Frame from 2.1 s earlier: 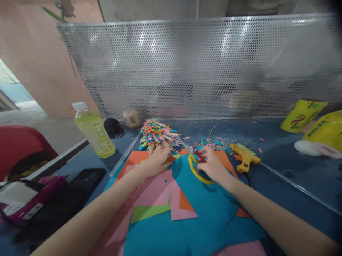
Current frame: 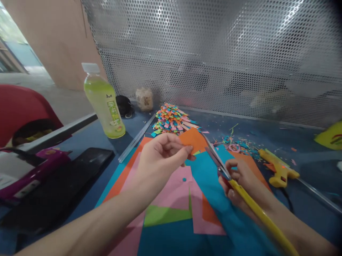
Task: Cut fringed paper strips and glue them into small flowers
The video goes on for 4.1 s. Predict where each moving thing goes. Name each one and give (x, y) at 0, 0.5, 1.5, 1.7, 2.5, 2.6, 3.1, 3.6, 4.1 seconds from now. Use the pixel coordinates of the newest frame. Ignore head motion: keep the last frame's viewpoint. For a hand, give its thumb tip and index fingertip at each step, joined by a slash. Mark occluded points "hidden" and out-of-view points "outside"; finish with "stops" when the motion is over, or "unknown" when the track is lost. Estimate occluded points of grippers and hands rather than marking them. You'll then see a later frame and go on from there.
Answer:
scissors with yellow and red handles: (231, 182) (232, 181) (232, 181) (232, 181) (231, 181) (231, 181) (234, 173) (257, 152) (238, 177)
small orange paper piece: (193, 140) (194, 142) (194, 142) (193, 142) (196, 146) (196, 146) (197, 146) (191, 139) (195, 142)
left hand: (191, 146)/(182, 148) (194, 148)/(183, 151) (192, 148)/(183, 151) (191, 147)/(183, 151) (195, 152)/(185, 155) (196, 152)/(185, 155) (195, 151)/(185, 154) (194, 149)/(184, 149) (192, 145)/(185, 152)
right hand: (220, 188)/(224, 176) (220, 185)/(225, 175) (220, 185)/(227, 178) (220, 184)/(226, 178) (220, 183)/(227, 178) (220, 183)/(227, 178) (220, 175)/(230, 170) (237, 146)/(247, 146) (234, 178)/(227, 172)

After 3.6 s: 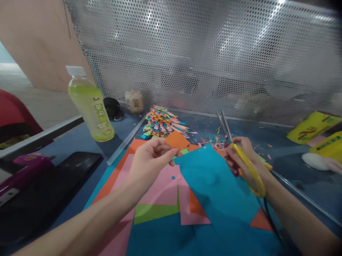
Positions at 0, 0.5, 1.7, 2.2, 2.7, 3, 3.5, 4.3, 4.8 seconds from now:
scissors with yellow and red handles: (235, 149) (218, 172) (216, 176) stops
small orange paper piece: (177, 141) (180, 143) (180, 145) (181, 145) (180, 144) (180, 145) (179, 144) (181, 145) (182, 147)
left hand: (180, 149)/(171, 150) (177, 146)/(172, 152) (180, 149)/(173, 154) (180, 149)/(172, 155) (180, 148)/(173, 154) (179, 148)/(172, 155) (180, 148)/(173, 155) (181, 149)/(172, 155) (183, 151)/(173, 158)
right hand: (218, 145)/(228, 145) (213, 173)/(211, 169) (211, 178)/(210, 173) (212, 178)/(209, 172) (210, 178)/(210, 172) (210, 179)/(211, 173) (204, 183)/(212, 174) stops

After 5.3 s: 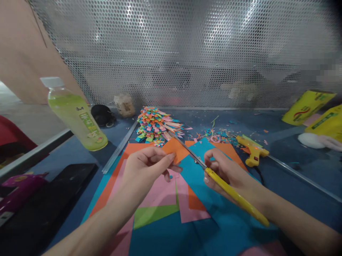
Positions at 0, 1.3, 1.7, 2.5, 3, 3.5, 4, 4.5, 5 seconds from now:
scissors with yellow and red handles: (208, 171) (227, 143) (222, 150) (209, 177) (210, 178) (210, 178) (213, 184) stops
small orange paper piece: (175, 150) (169, 143) (168, 142) (168, 145) (168, 145) stops
left hand: (175, 154)/(167, 162) (174, 152)/(166, 155) (171, 148)/(165, 154) (171, 152)/(161, 160) (170, 153)/(162, 163) (171, 153)/(163, 162) (169, 155)/(163, 163) (171, 156)/(166, 164) (171, 156)/(167, 162)
right hand: (198, 181)/(207, 170) (215, 137)/(222, 145) (216, 143)/(213, 147) (199, 184)/(200, 170) (200, 184)/(201, 171) (200, 184)/(201, 171) (205, 188)/(204, 167) (205, 187)/(208, 165) (205, 187)/(209, 166)

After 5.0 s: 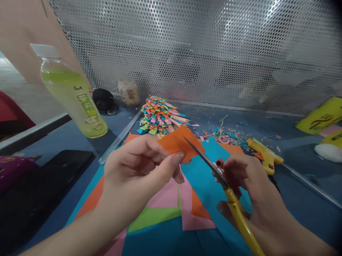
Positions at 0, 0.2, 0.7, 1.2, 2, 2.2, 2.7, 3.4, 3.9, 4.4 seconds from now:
left hand: (182, 154)/(177, 160) (181, 153)/(174, 162) (180, 152)/(169, 163) (180, 152)/(168, 166) (180, 153)/(171, 165) (181, 154)/(170, 166) (181, 151)/(170, 165) (179, 149)/(168, 162) (185, 156)/(172, 169) (189, 158)/(172, 169)
right hand: (216, 194)/(224, 170) (217, 194)/(220, 169) (214, 200)/(217, 174) (212, 196)/(215, 173) (214, 194)/(217, 172) (213, 197)/(216, 173) (215, 199)/(217, 175) (211, 195)/(216, 176) (211, 197)/(215, 174) (210, 198)/(215, 175)

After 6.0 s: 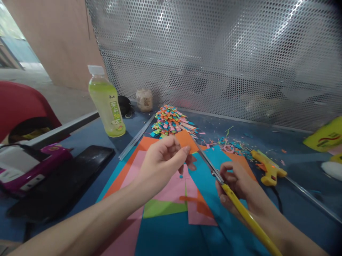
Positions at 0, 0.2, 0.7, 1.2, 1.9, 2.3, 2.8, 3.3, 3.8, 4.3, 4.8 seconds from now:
small orange paper piece: (186, 142) (187, 142) (188, 142) (190, 144) (190, 144) (192, 147) (197, 153) (186, 141) (188, 140) stops
left hand: (191, 145)/(183, 156) (192, 147)/(181, 158) (193, 147)/(184, 157) (196, 148)/(190, 159) (196, 149)/(186, 161) (199, 152)/(195, 160) (205, 157)/(199, 168) (195, 146)/(187, 155) (196, 146)/(190, 155) (198, 150)/(192, 158) (198, 151)/(194, 156)
right hand: (213, 195)/(219, 179) (212, 196)/(218, 179) (214, 196)/(220, 180) (214, 194)/(221, 180) (214, 195)/(220, 180) (213, 195)/(220, 182) (212, 193)/(220, 181) (214, 187)/(222, 177) (213, 185)/(219, 176) (211, 192)/(219, 177) (212, 193)/(219, 177)

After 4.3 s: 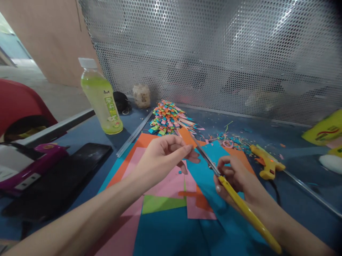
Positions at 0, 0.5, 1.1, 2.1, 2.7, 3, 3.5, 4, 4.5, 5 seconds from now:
small orange paper piece: (187, 137) (187, 137) (186, 138) (187, 139) (190, 143) (191, 144) (193, 148) (196, 152) (190, 140) (183, 132)
left hand: (196, 145)/(190, 154) (195, 146)/(192, 152) (196, 146)/(195, 149) (196, 146)/(193, 154) (195, 148)/(194, 157) (197, 150)/(196, 159) (198, 152)/(196, 161) (200, 154)/(198, 164) (195, 146)/(191, 154) (189, 138)/(186, 144)
right hand: (209, 187)/(217, 173) (211, 188)/(218, 173) (211, 188)/(219, 173) (210, 189)/(219, 175) (210, 189)/(219, 177) (209, 188)/(218, 176) (209, 187)/(217, 176) (209, 186)/(216, 174) (210, 179)/(218, 172) (210, 186)/(216, 173)

